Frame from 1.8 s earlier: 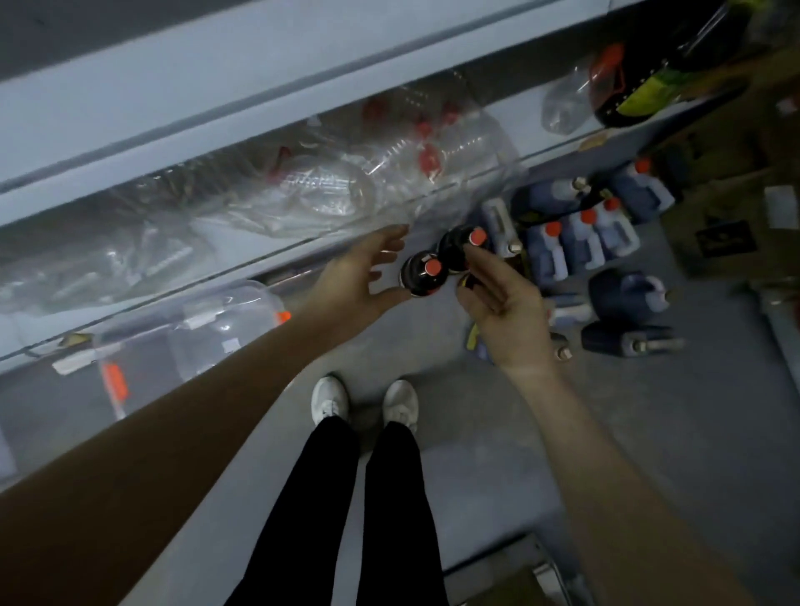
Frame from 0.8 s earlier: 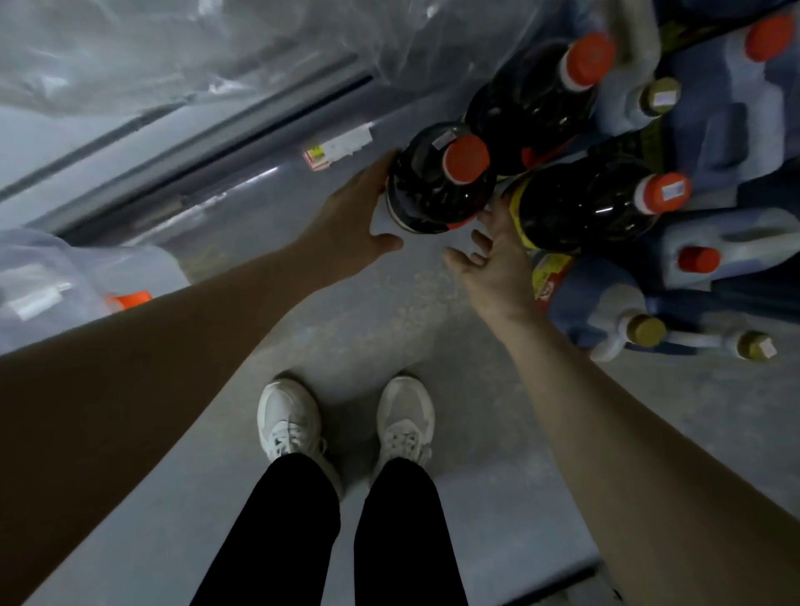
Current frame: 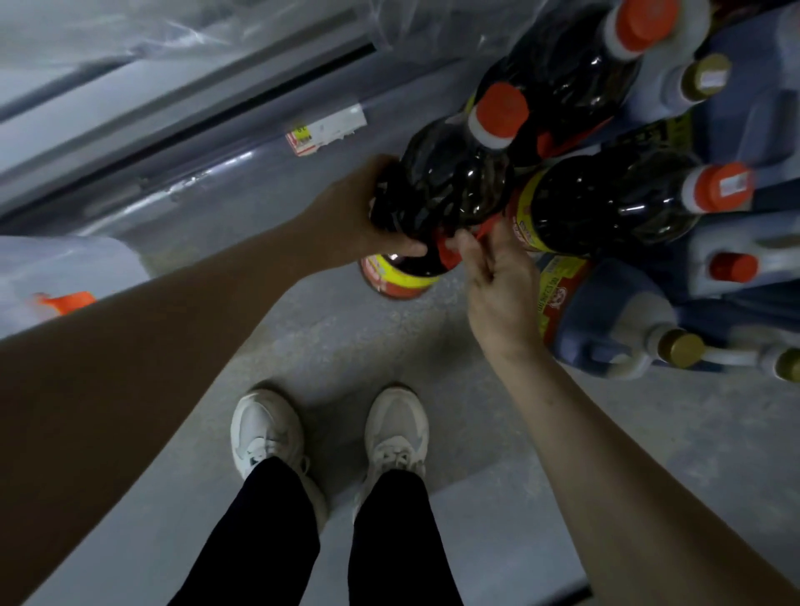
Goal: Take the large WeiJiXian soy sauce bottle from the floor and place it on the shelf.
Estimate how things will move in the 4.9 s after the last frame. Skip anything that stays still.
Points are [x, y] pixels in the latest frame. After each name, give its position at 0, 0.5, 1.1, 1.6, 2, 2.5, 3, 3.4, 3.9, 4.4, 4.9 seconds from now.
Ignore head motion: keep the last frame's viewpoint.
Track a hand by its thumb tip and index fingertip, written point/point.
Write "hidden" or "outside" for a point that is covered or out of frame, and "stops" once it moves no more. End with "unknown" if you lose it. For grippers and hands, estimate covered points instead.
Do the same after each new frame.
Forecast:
large WeiJiXian soy sauce bottle with red cap: [438, 200] [376, 339] hidden hidden hidden hidden hidden hidden hidden hidden hidden
left hand: [425, 251]/[412, 174] [396, 349]/[377, 317] unknown
right hand: [466, 233]/[466, 226] [433, 301]/[425, 326] [395, 531]/[480, 403] unknown

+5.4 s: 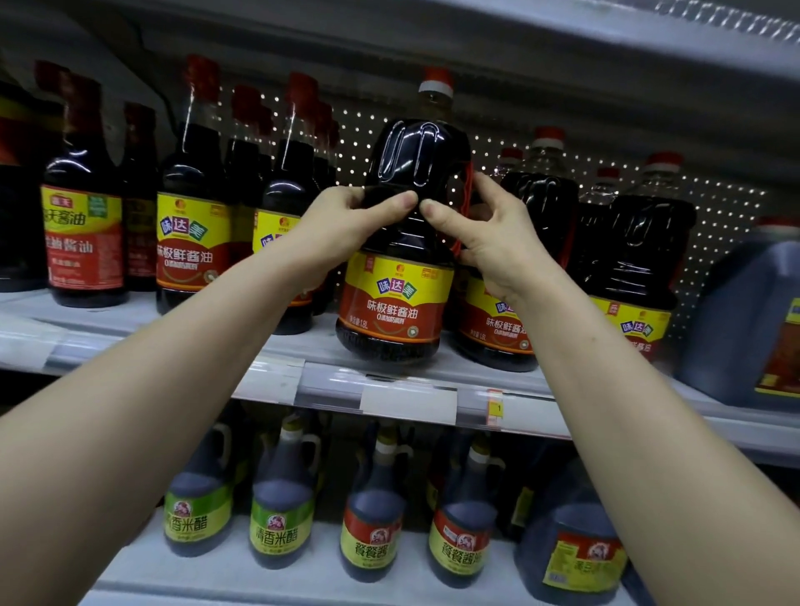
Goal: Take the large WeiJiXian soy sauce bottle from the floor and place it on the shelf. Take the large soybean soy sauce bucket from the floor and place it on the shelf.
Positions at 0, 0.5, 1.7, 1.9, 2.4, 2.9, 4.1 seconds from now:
large WeiJiXian soy sauce bottle with red cap: [406, 225] [406, 236] [407, 233] [403, 230] [406, 229] [442, 240] hidden
left hand: [409, 197]/[410, 206] [408, 202]/[403, 217] [398, 310]/[361, 226] [391, 317]/[348, 231] [395, 318]/[355, 236] [551, 395]/[521, 324] outside
right hand: [422, 208]/[442, 172] [421, 210]/[437, 190] [400, 306]/[438, 249] [396, 313]/[433, 255] [400, 312]/[436, 251] [566, 400]/[574, 345] outside

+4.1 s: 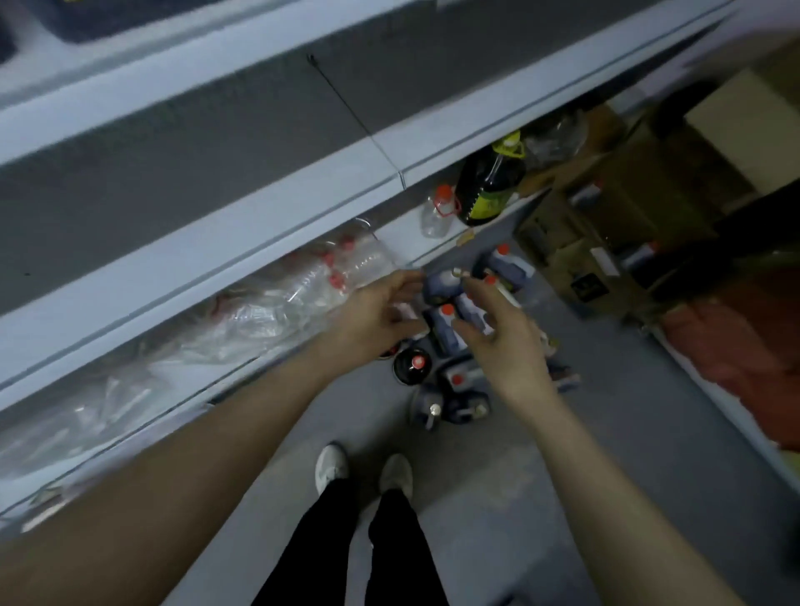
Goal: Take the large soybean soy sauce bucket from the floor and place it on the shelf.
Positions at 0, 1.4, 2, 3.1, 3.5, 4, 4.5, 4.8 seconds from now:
large WeiJiXian soy sauce bottle with red cap: [412, 365] [412, 365] [412, 365] [409, 361] [405, 350] [368, 346] [224, 242] outside
left hand: [419, 328]/[421, 279] [411, 416]/[411, 394] [414, 414]/[410, 389] [408, 379]/[403, 348] [410, 366]/[396, 341] [383, 328]/[372, 290] [245, 236]/[204, 119] unknown
right hand: [455, 319]/[462, 283] [421, 412]/[442, 397] [419, 404]/[434, 391] [403, 379]/[422, 354] [409, 357]/[421, 341] [391, 324]/[405, 307] [237, 142]/[291, 101] unknown

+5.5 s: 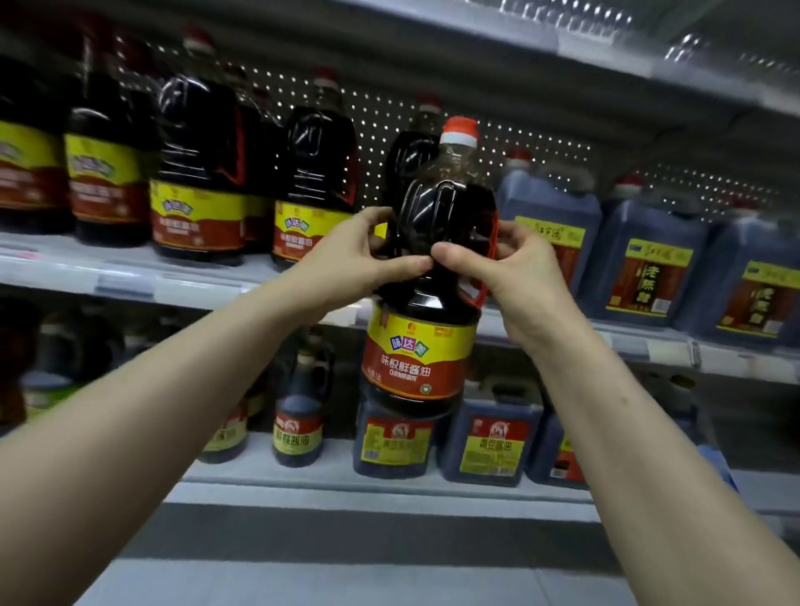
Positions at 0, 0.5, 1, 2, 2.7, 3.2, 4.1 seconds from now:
large WeiJiXian soy sauce bottle with red cap: [431, 275] [323, 159] [301, 161] [393, 165] [409, 184] [410, 193] [411, 192]
left hand: [428, 265]/[408, 210] [313, 149]/[319, 110] [291, 140]/[294, 110] [389, 199]/[369, 153] [413, 212]/[380, 173] [420, 215]/[393, 184] [412, 248]/[382, 187]
right hand: [429, 253]/[472, 223] [318, 133]/[372, 117] [289, 121]/[343, 110] [386, 141]/[424, 137] [413, 164]/[438, 156] [418, 175]/[444, 163] [411, 230]/[437, 184]

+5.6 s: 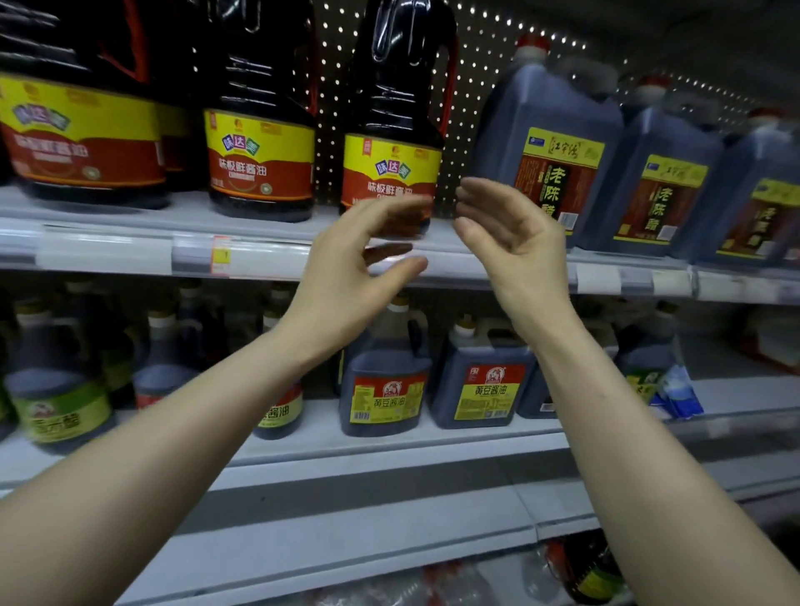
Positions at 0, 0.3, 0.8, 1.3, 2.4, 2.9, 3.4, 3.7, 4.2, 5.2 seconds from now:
left hand: [422, 257]/[423, 200] [407, 369]/[414, 330] [372, 398]/[347, 360] [368, 387]/[347, 346] [476, 388]/[447, 337] [480, 370]/[451, 332] [488, 393]/[456, 344] [506, 453]/[478, 399] outside/[562, 565] outside
right hand: [459, 226]/[464, 187] [460, 318]/[461, 305] [400, 383]/[427, 353] [400, 376]/[420, 352] [511, 381]/[531, 358] [505, 377]/[515, 356] [518, 383]/[523, 358] [538, 433]/[543, 404] outside/[614, 568] outside

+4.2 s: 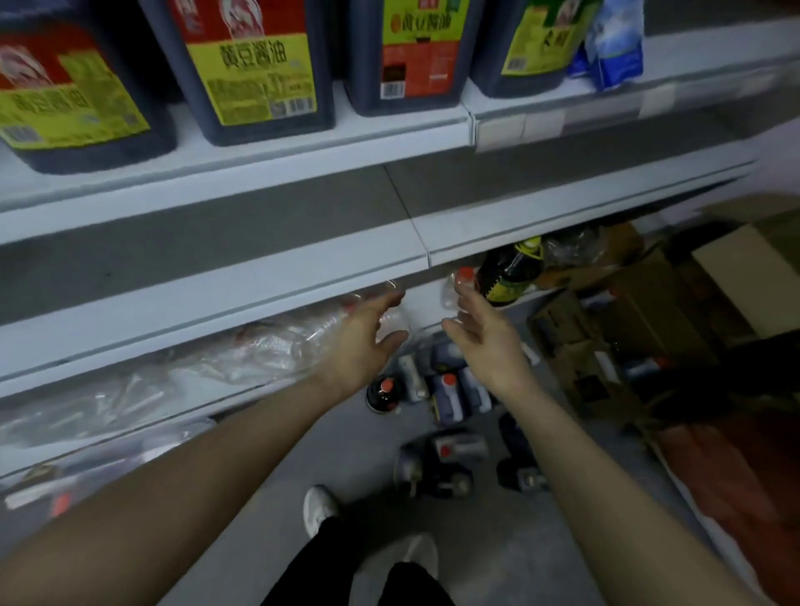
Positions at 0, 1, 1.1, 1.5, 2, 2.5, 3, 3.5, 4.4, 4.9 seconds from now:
soybean soy sauce jug with gold cap: [410, 469] [410, 469] [410, 469] [412, 477] [391, 490] [392, 495] [396, 476] [375, 485] [390, 464] [402, 443]
left hand: [401, 331]/[398, 292] [408, 478]/[404, 455] [405, 477]/[404, 455] [400, 478]/[405, 455] [382, 505]/[385, 470] [383, 506]/[384, 473] [388, 489]/[387, 456] [370, 479]/[365, 480] [386, 461]/[378, 454] [397, 442]/[380, 432]
right hand: [445, 322]/[456, 286] [431, 490]/[442, 468] [424, 495]/[437, 474] [406, 489]/[426, 470] [396, 504]/[397, 478] [397, 517]/[412, 489] [399, 499]/[414, 475] [381, 482]/[385, 472] [396, 454]/[404, 439] [412, 445]/[422, 396]

